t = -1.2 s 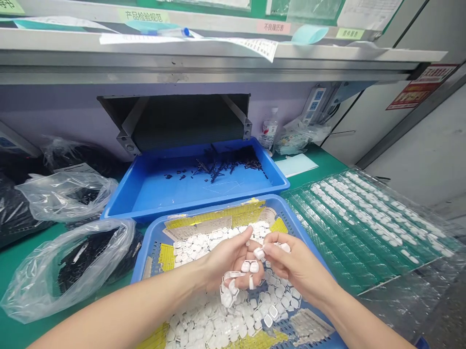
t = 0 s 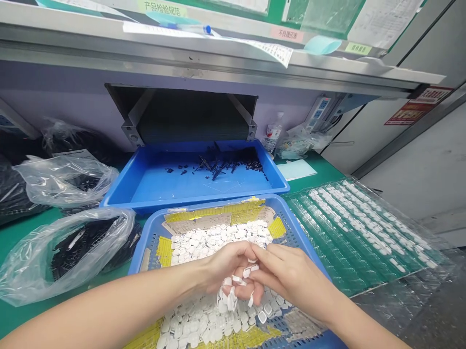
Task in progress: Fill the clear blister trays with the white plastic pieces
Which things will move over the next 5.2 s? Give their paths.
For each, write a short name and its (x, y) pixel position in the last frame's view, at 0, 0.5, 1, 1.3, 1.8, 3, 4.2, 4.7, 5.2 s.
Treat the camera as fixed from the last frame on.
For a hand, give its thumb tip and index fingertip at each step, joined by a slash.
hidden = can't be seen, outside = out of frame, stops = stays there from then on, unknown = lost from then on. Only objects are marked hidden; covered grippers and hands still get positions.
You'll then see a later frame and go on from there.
handful of white plastic pieces: (234, 291) (240, 287) (240, 268) (238, 268) (240, 260) hidden hidden hidden hidden
small bunch of white plastic pieces: (274, 258) (265, 259) (286, 253) (271, 265) (272, 259) (370, 245) hidden hidden hidden
handful of white plastic pieces: hidden hidden hidden hidden hidden hidden (266, 273) (258, 257) (241, 246)
left hand: (257, 257)/(260, 292) (260, 228)/(272, 278) (249, 215)/(264, 239) (252, 217)/(262, 237) (242, 219)/(247, 230) (246, 318)/(279, 295) (264, 253)/(262, 250) (263, 257)/(269, 260) (261, 244)/(259, 248)
right hand: (254, 271)/(248, 257) (263, 259)/(258, 257) (278, 242)/(282, 246) (259, 238)/(256, 249) (262, 240)/(262, 249) (367, 239)/(363, 236) (276, 245)/(257, 250) (275, 244)/(261, 256) (272, 251)/(262, 254)

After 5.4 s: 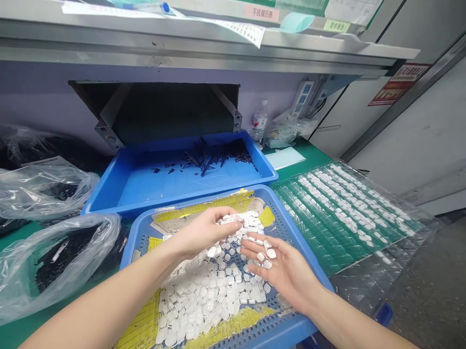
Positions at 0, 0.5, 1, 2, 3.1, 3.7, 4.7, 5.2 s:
handful of white plastic pieces: (226, 233) (228, 240) (235, 247) (240, 243) (243, 252) (245, 251) (232, 257) (212, 232)
small bunch of white plastic pieces: (265, 255) (272, 254) (270, 250) (271, 242) (263, 241) (269, 244) (270, 243) (276, 234)
left hand: (244, 223)/(242, 227) (245, 236)/(248, 237) (251, 250)/(250, 255) (250, 250)/(249, 248) (253, 267)/(253, 217) (260, 269)/(257, 212) (252, 222)/(259, 238) (227, 197)/(232, 209)
right hand: (264, 235)/(253, 233) (266, 237)/(257, 230) (254, 244)/(250, 238) (253, 243)/(253, 237) (258, 234)/(256, 239) (254, 251)/(245, 240) (257, 244)/(255, 245) (268, 224)/(267, 224)

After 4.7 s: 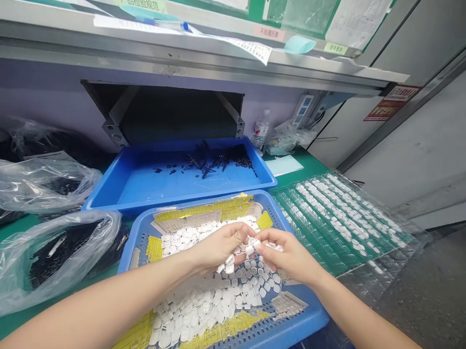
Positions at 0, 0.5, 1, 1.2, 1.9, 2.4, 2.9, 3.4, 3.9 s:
handful of white plastic pieces: (232, 258) (213, 233) (185, 208) (135, 196) (207, 228) (214, 230) (215, 231) (216, 232) (227, 239)
small bunch of white plastic pieces: (268, 246) (274, 238) (290, 224) (295, 221) (246, 251) (234, 244) (236, 248) (327, 214) (324, 209)
left hand: (253, 225)/(258, 241) (229, 200)/(233, 212) (185, 179)/(191, 184) (140, 166)/(145, 169) (210, 190)/(216, 204) (211, 196)/(218, 212) (213, 195)/(218, 211) (225, 201)/(227, 219) (238, 211)/(242, 228)
right hand: (255, 247)/(253, 248) (267, 227)/(265, 228) (286, 213)/(285, 215) (291, 208)/(290, 208) (222, 253)/(224, 237) (219, 230)/(219, 236) (226, 227)/(225, 232) (327, 203)/(323, 208) (315, 204)/(315, 204)

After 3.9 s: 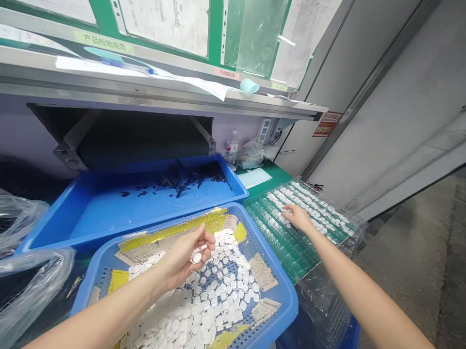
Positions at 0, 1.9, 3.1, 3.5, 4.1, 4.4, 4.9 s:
handful of white plastic pieces: (198, 255) (183, 240) hidden (201, 260) hidden hidden hidden
left hand: (207, 225)/(212, 242) (177, 213)/(193, 221) unknown

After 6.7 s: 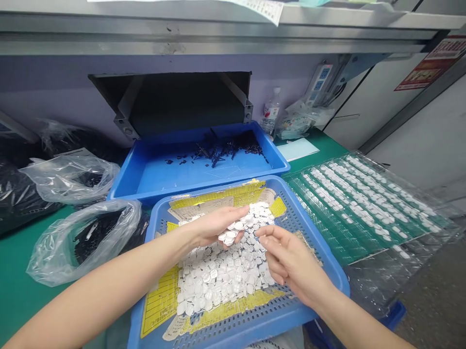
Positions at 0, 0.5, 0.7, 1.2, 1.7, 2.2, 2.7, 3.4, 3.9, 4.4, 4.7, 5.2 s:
left hand: (253, 206)/(251, 227) (254, 208)/(253, 225) (255, 207)/(250, 227) (256, 215)/(251, 233) (255, 212)/(253, 234) (253, 207)/(256, 233) (253, 206)/(259, 235) (254, 210)/(257, 224) (256, 210)/(260, 230) (255, 207)/(252, 231) (257, 209)/(253, 234) (248, 201)/(256, 227)
right hand: (261, 235)/(257, 234) (242, 238)/(243, 214) (248, 231)/(243, 222) (248, 233)/(243, 232) (248, 234)/(242, 232) (253, 228)/(249, 228) (245, 236)/(245, 229) (250, 227)/(249, 220) (253, 222)/(247, 218) (250, 215)/(249, 219) (254, 210)/(257, 223) (265, 200)/(273, 217)

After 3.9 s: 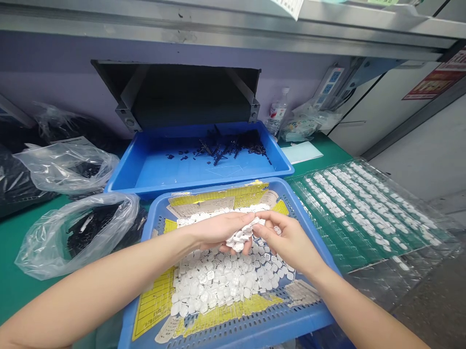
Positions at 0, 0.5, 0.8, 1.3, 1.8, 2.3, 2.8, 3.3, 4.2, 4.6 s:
small bunch of white plastic pieces: (277, 230) (279, 229) (280, 228) (281, 227) (275, 231) (283, 228) (292, 225) (265, 237) (286, 223) (265, 236)
left hand: (259, 213)/(262, 235) (259, 210)/(253, 234) (260, 212)/(254, 238) (251, 203)/(257, 231) (256, 208)/(266, 231) (250, 202)/(260, 245) (247, 198)/(262, 224) (256, 208)/(259, 240) (246, 231)/(261, 219) (242, 231)/(261, 220)
right hand: (255, 226)/(249, 221) (253, 219)/(250, 222) (257, 213)/(260, 227) (269, 204)/(276, 222) (251, 231)/(247, 215) (254, 237)/(238, 225) (290, 209)/(284, 216) (245, 235)/(246, 233) (272, 209)/(267, 208) (248, 247)/(244, 228)

